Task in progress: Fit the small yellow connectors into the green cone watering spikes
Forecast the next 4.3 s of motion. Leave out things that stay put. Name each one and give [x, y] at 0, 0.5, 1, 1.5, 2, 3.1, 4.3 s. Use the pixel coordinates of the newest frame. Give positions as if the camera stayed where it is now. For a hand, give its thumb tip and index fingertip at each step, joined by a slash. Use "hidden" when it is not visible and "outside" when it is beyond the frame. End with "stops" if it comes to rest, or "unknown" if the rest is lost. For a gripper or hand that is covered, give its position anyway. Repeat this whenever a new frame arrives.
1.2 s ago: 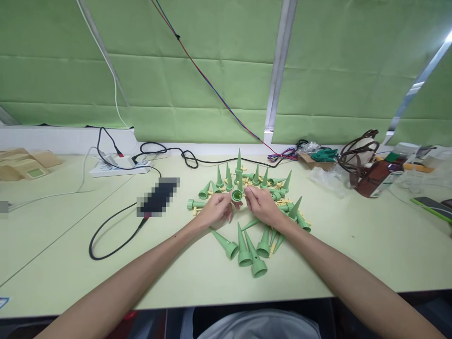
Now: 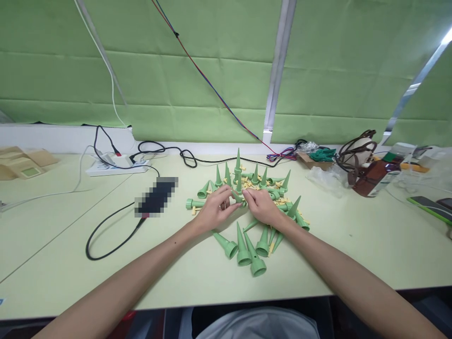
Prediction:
left hand: [240, 204]/[232, 208] [238, 199]/[231, 203] [233, 191]/[238, 210] [241, 201]/[236, 206] [241, 204]/[236, 194] [230, 201]/[229, 207] [241, 201]/[237, 200]

